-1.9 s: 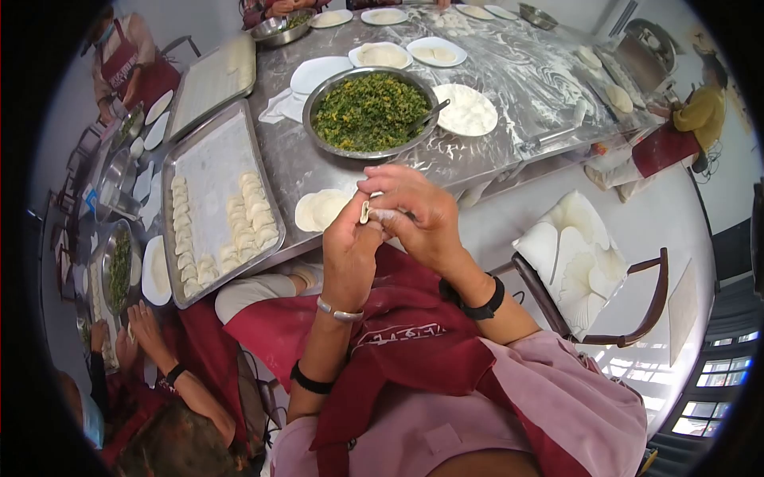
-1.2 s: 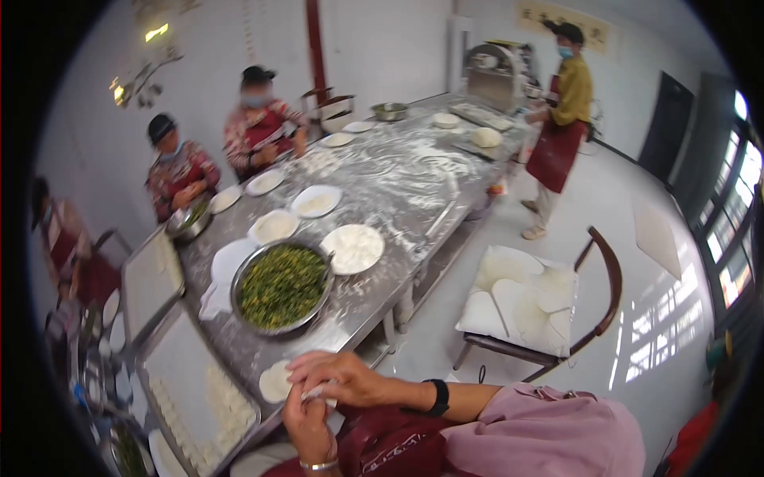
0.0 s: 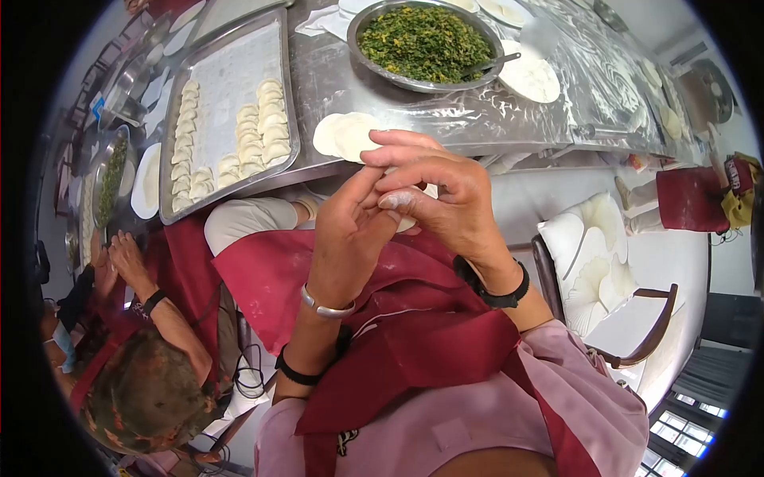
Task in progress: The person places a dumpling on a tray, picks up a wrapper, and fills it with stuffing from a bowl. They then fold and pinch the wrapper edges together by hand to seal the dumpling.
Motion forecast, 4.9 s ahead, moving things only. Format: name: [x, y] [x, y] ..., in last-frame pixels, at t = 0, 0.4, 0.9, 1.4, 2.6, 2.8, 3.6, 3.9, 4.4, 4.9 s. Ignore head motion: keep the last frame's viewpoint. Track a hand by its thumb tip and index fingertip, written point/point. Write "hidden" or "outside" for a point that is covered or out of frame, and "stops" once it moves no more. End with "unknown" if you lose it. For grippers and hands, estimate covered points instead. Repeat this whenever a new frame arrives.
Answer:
white crescent dumpling: [403, 217] [390, 188] [376, 186] [368, 190] [372, 189] [374, 195] [376, 220] [368, 188] [382, 202] [385, 208]
left hand: [399, 204]/[404, 165] [390, 203]/[390, 165] [379, 195]/[377, 162] [345, 182]/[369, 153] [350, 188]/[374, 153] [347, 185]/[377, 155] [337, 184]/[379, 175] [359, 192]/[381, 161] [370, 199]/[375, 169] [374, 201]/[386, 189]
right hand: [384, 204]/[380, 185] [371, 199]/[365, 173] [366, 187]/[354, 156] [361, 192]/[351, 148] [377, 182]/[368, 165] [380, 185]/[371, 172] [379, 206]/[367, 197] [372, 184]/[367, 173] [372, 190]/[363, 177] [373, 194]/[365, 185]

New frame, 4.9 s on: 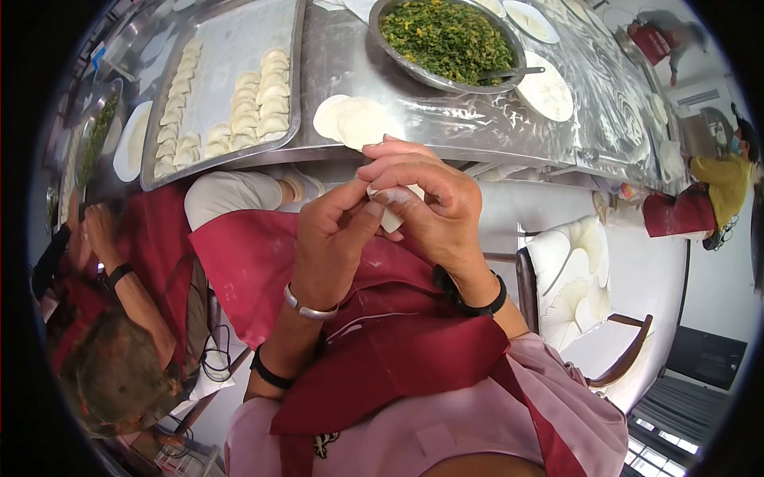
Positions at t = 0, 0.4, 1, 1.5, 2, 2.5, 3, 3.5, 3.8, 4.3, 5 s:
white crescent dumpling: [393, 209] [388, 211] [352, 196] [343, 154] [284, 115] [211, 109] [222, 113] [226, 113] [224, 111] stops
left hand: [383, 200]/[396, 188] [379, 200]/[390, 199] [369, 200]/[368, 164] [297, 142]/[342, 124] [287, 116]/[295, 96] [210, 114]/[212, 99] [221, 118]/[227, 105] [216, 119]/[228, 104] [217, 125]/[230, 107] [303, 141]/[309, 128] [342, 188]/[347, 180]
right hand: [382, 192]/[376, 181] [376, 196]/[370, 182] [354, 202]/[343, 168] [338, 168]/[334, 111] [398, 105]/[394, 82] [417, 113]/[412, 104] [418, 116]/[411, 102] [418, 116]/[411, 102] [418, 119]/[414, 104] [374, 152]/[373, 112] [372, 146]/[362, 119]

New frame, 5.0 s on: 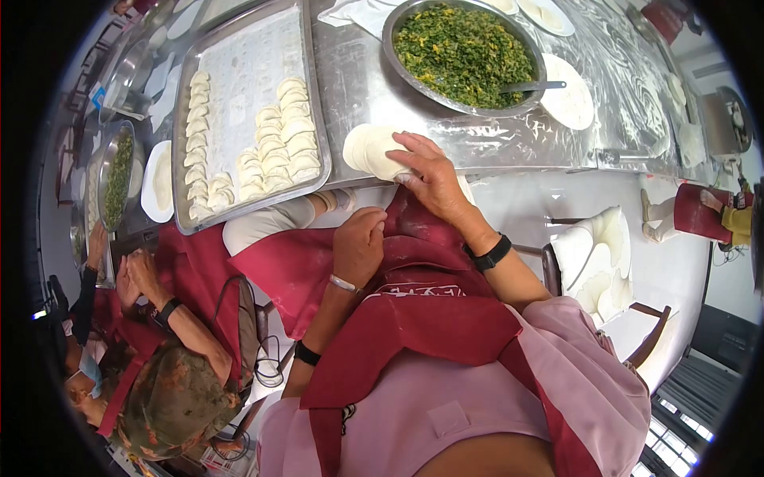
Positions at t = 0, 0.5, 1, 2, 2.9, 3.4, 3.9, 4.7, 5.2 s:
round dumpling wrapper: [389, 156] [389, 139] [398, 159] [448, 177] [407, 119] [426, 73] [425, 76] [433, 109] [439, 123]
flat metal filling spatula: [535, 86] [535, 86] [535, 86] [525, 85] [472, 68] [487, 63] [475, 87] [474, 102] [537, 90]
left hand: [380, 223]/[383, 214] [382, 228]/[387, 218] [360, 157]/[397, 147] [422, 166]/[438, 158] [385, 104]/[403, 98] [398, 59]/[418, 50] [383, 51]/[421, 54] [393, 84]/[429, 83] [400, 98]/[432, 100]
right hand: [403, 178]/[391, 155] [408, 134]/[405, 129] [418, 140]/[409, 137] [544, 76]/[545, 72] [496, 61]/[491, 61] [524, 63]/[515, 59] [506, 104]/[506, 86] [515, 95]/[506, 91] [559, 90]/[557, 88]

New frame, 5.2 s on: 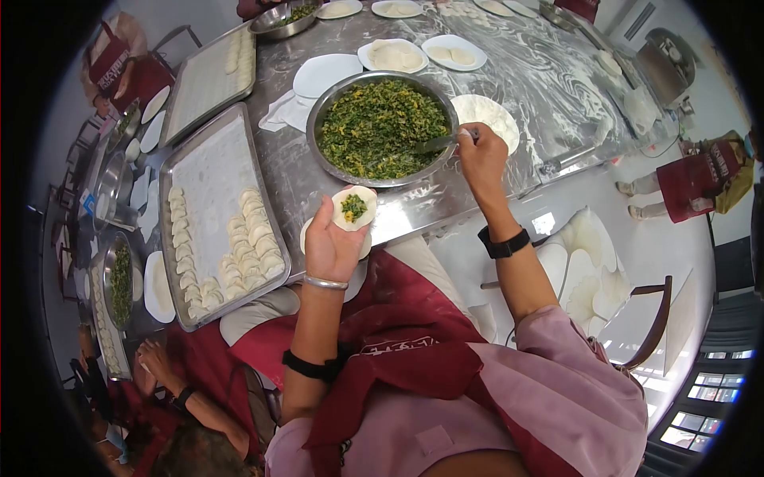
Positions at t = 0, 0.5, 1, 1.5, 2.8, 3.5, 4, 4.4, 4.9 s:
round dumpling wrapper: [353, 207] [362, 211] [361, 218] [348, 231] [340, 227] [335, 245] [336, 260] [341, 271] [331, 281]
left hand: [321, 194]/[350, 187] [330, 198]/[359, 190] [328, 202]/[364, 190] [360, 226]/[367, 203] [330, 237]/[322, 213] [334, 247]/[332, 223] [336, 260]/[337, 233] [342, 271]/[335, 236] [330, 289]/[323, 259]
right hand: [462, 132]/[462, 130] [452, 126]/[462, 115] [387, 240]/[377, 225] [363, 222]/[357, 212] [348, 231]/[344, 210] [348, 246]/[341, 234] [343, 258]/[335, 250] [345, 272]/[330, 261] [338, 283]/[332, 274]

